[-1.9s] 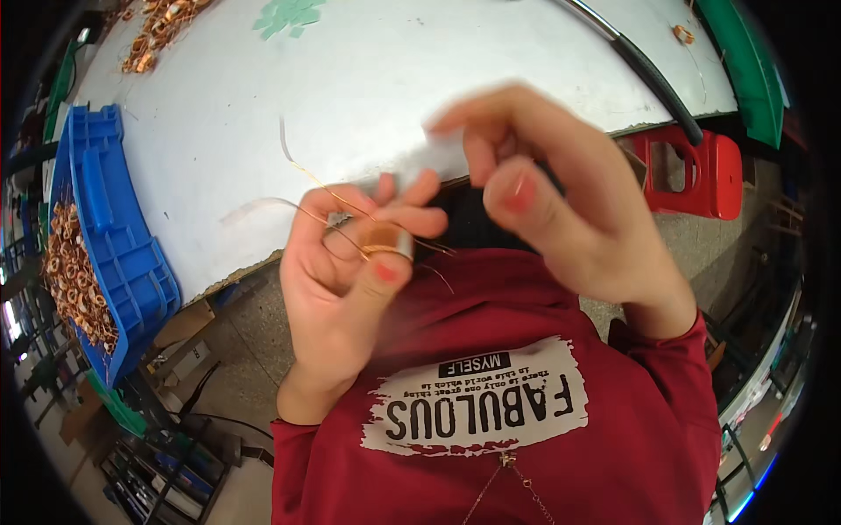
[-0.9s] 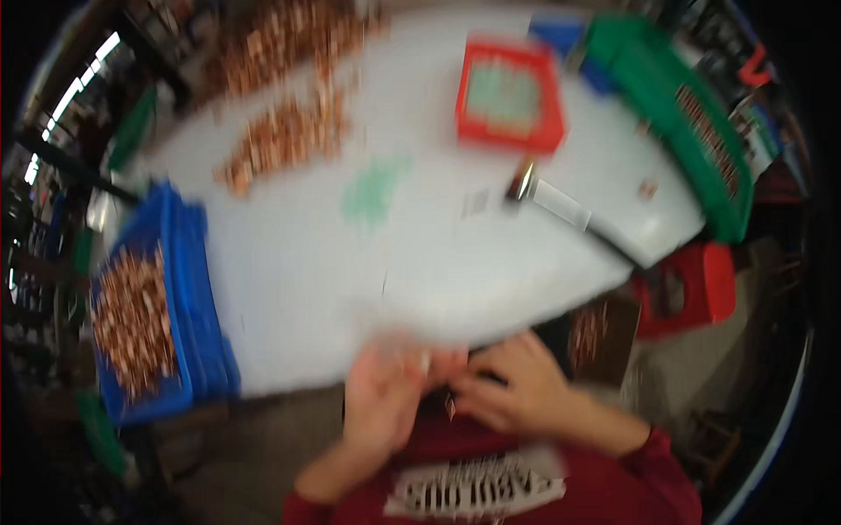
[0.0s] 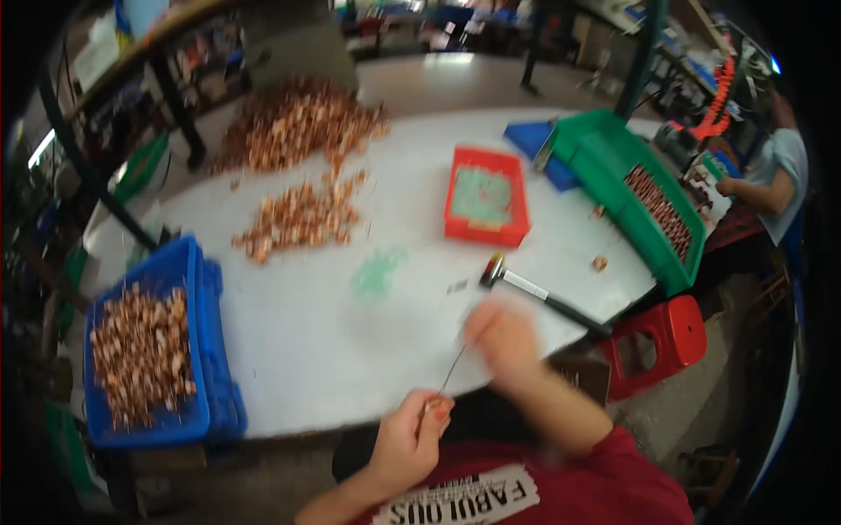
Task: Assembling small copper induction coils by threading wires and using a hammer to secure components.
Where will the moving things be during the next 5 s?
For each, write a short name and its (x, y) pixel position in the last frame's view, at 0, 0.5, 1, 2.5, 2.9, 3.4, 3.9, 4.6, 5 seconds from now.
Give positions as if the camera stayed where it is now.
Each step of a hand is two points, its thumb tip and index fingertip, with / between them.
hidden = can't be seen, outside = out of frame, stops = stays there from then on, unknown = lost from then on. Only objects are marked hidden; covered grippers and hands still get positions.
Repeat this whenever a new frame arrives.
copper wire toroid coil: (436, 404) (390, 401) (386, 389) (417, 383) (415, 390) (406, 396) (409, 417) (396, 398) (398, 400)
yellow-tipped mallet with black handle: (541, 295) (541, 295) (541, 295) (541, 295) (538, 289) (559, 279) (528, 351) (521, 335) (516, 353)
small pale green spacer: hidden hidden hidden hidden hidden hidden (412, 416) (397, 395) (398, 394)
left hand: (436, 409)/(442, 406) (392, 402)/(408, 402) (386, 394)/(402, 379) (424, 404)/(435, 389) (418, 406)/(427, 394) (409, 407)/(421, 398) (409, 424)/(423, 426) (401, 409)/(403, 405) (402, 409)/(407, 407)
right hand: (475, 321)/(469, 332) (400, 257)/(404, 251) (421, 284)/(417, 278) (443, 375)/(436, 363) (547, 322)/(548, 308) (568, 304)/(574, 289) (520, 400)/(529, 394) (512, 387)/(528, 375) (513, 379)/(531, 365)

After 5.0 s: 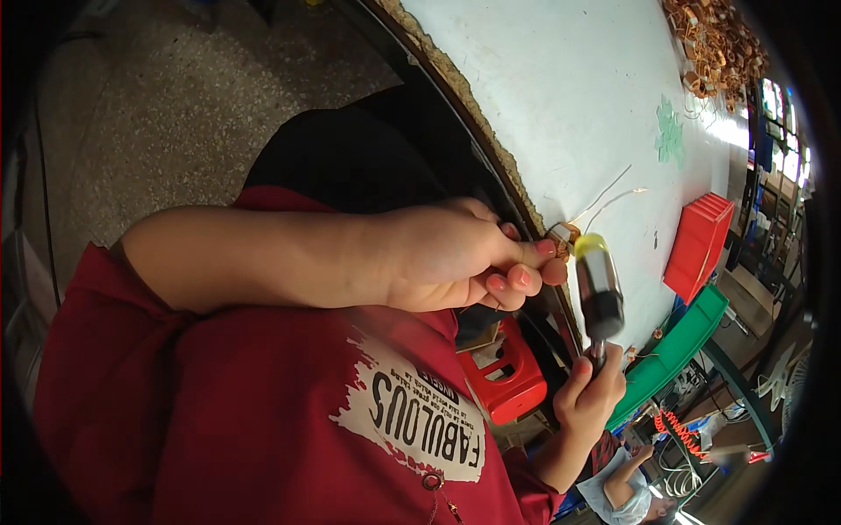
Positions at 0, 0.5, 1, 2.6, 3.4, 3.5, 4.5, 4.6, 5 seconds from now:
copper wire toroid coil: (562, 240) (570, 239) (568, 237) (677, 349) hidden hidden hidden hidden hidden
yellow-tipped mallet with black handle: (598, 339) (617, 341) (599, 326) (628, 315) (641, 335) stops
left hand: (543, 247)/(559, 262) (547, 250)/(561, 266) (549, 247)/(564, 266) (651, 337)/(677, 324) unknown
right hand: (584, 358)/(584, 356) (581, 361)/(582, 351) (595, 365)/(587, 357) (608, 334)/(605, 342) (609, 359)/(614, 357) (608, 359)/(612, 357) (598, 359)/(600, 358) (594, 361)/(598, 360) (619, 368)/(640, 349)

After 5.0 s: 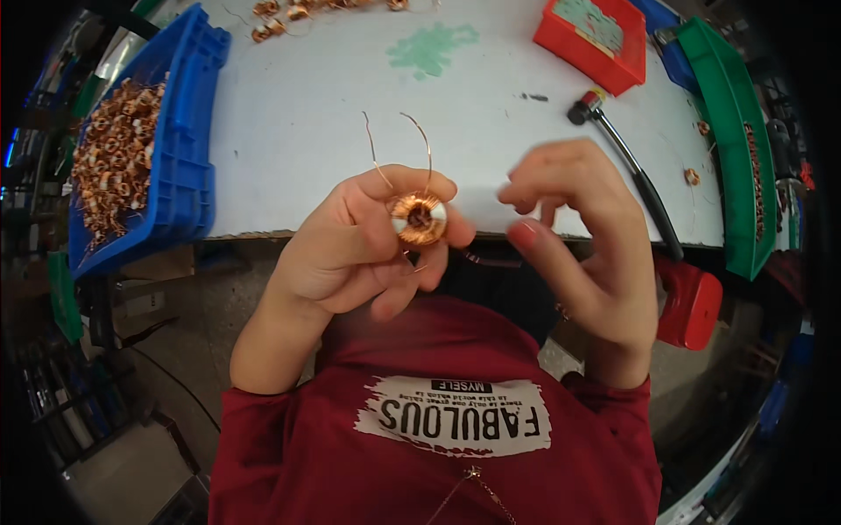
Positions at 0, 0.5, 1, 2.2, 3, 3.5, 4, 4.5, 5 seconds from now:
copper wire toroid coil: (419, 219) (458, 206) (451, 186) (502, 302) (493, 309) (451, 255) (429, 228) (443, 245) (451, 275)
left hand: (361, 236)/(423, 188) (436, 233)/(459, 173) (429, 188)/(451, 151) (497, 334)/(522, 292) (478, 322)/(494, 295) (441, 263)/(471, 219) (425, 249)/(436, 206) (436, 255)/(446, 205) (467, 297)/(456, 241)
right hand: (522, 246)/(511, 216) (474, 252)/(484, 235) (456, 263)/(459, 254) (524, 267)/(526, 278) (481, 212)/(493, 267) (490, 280)/(480, 270) (462, 317)/(461, 309) (467, 298)/(474, 286) (568, 190)/(519, 201)

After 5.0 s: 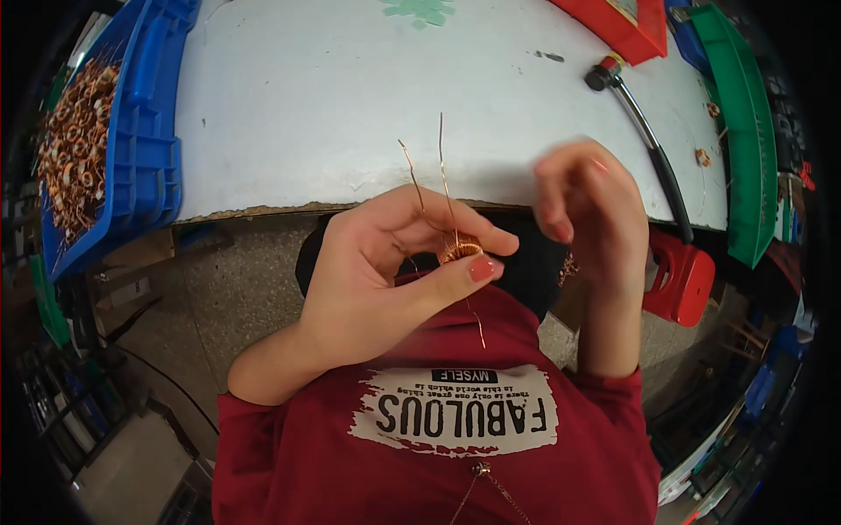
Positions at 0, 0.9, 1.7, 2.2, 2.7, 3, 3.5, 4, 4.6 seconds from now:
copper wire toroid coil: (461, 256) (473, 289) (401, 207) (409, 235) (418, 182) (464, 197) (504, 213) (491, 226) (387, 242)
left hand: (481, 282)/(466, 214) (467, 306)/(436, 274) (405, 209)/(435, 140) (402, 227)/(419, 175) (430, 190)/(417, 141) (484, 203)/(461, 126) (496, 243)/(510, 145) (498, 262)/(516, 228) (405, 254)/(419, 267)
right hand: (599, 158)/(541, 168) (497, 198)/(493, 261) (420, 280)/(412, 250) (492, 250)/(479, 252) (471, 260)/(467, 245) (548, 272)/(569, 182) (532, 192)/(504, 197) (529, 163)/(510, 217) (558, 9)/(543, 19)

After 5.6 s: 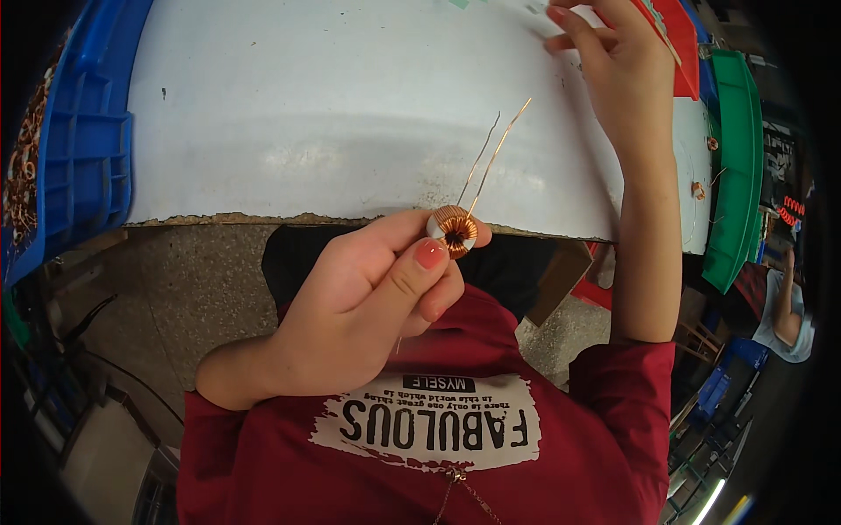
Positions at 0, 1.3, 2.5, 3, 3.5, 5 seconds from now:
copper wire toroid coil: (452, 231) (482, 236) (461, 255) (458, 213) (470, 207) (470, 201)
yellow-tipped mallet with black handle: (663, 174) (663, 174) (660, 166) (689, 253) (684, 269) (619, 217)
small pale green spacer: hidden (491, 247) (476, 261) (473, 212) (484, 209) (483, 202)
left hand: (443, 245)/(486, 232) (467, 265)/(489, 239) (457, 275)/(478, 296) (456, 227)/(470, 238) (468, 224)/(491, 246) (469, 219)/(493, 235)
right hand: (559, 26)/(559, 18) (506, 267)/(492, 257) (668, 206)/(686, 188) (663, 302)/(646, 264) (657, 304)/(636, 287) (626, 271)/(629, 274)

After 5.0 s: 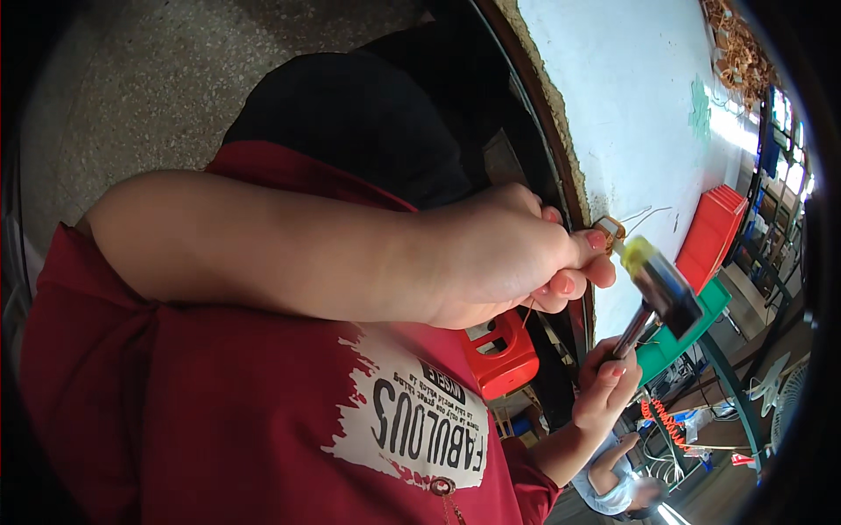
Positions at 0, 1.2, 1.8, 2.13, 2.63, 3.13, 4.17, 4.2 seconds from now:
yellow-tipped mallet with black handle: (636, 325) (630, 334) (627, 337) (660, 378) (669, 396) (623, 328) (648, 307) (648, 308)
right hand: (619, 363)/(589, 362) (612, 369)/(587, 369) (610, 360)/(586, 361) (612, 369)/(584, 365) (640, 400)/(601, 380) (611, 363)/(603, 353) (634, 323)/(639, 325) (630, 324)/(636, 327)

